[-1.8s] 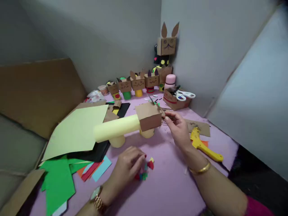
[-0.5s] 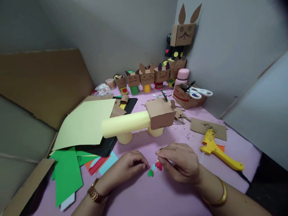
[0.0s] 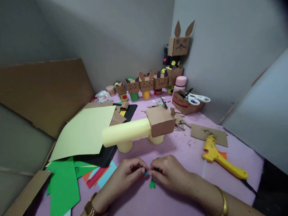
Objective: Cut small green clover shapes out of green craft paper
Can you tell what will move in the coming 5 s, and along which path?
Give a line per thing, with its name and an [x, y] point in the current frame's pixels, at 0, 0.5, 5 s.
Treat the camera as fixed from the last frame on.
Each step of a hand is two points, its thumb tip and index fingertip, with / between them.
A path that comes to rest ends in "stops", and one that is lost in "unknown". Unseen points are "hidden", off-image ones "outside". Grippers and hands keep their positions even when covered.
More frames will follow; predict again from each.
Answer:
right hand: [149, 174]/[151, 176] [156, 159]/[156, 164] [156, 97]/[156, 96]

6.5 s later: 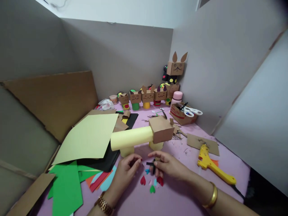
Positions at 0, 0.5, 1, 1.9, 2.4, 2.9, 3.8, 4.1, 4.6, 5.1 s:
black paper strip: [150, 164] [148, 161] [149, 166] [149, 151] [146, 129] [145, 132] stops
left hand: [141, 160]/[143, 163] [141, 160]/[142, 165] [140, 163]/[142, 164] [149, 147]/[143, 139] [146, 126]/[144, 121] [145, 126]/[147, 126] [145, 135]/[144, 127] [146, 136]/[144, 128] stops
right hand: [149, 164]/[148, 159] [152, 158]/[149, 158] [152, 160]/[155, 170] [151, 164]/[152, 171] [151, 165]/[152, 173] [151, 166]/[152, 173] [150, 166]/[152, 172] [150, 167]/[151, 173] stops

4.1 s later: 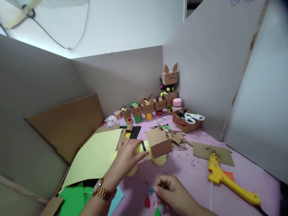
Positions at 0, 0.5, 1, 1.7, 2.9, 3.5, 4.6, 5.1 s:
black paper strip: [144, 146] [143, 146] [143, 146] [143, 146] [156, 178] [159, 181] [161, 183] [158, 170]
left hand: [146, 151]/[144, 142] [146, 151]/[144, 142] [146, 152]/[144, 141] [145, 151]/[144, 141] [148, 177]/[155, 175] [161, 188]/[162, 202] [155, 179]/[156, 188] [154, 179]/[156, 184]
right hand: [151, 186]/[155, 193] [150, 187]/[155, 193] [150, 187]/[154, 193] [151, 186]/[155, 193] [156, 179]/[161, 188] [155, 180]/[157, 183] [165, 172]/[168, 180] [165, 168]/[163, 172]

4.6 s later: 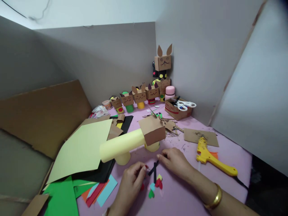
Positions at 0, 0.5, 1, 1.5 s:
black paper strip: [153, 169] [151, 158] [148, 162] [151, 161]
right hand: [157, 158]/[160, 165] [157, 155]/[155, 159] [151, 162]/[149, 164] [156, 153]/[156, 158]

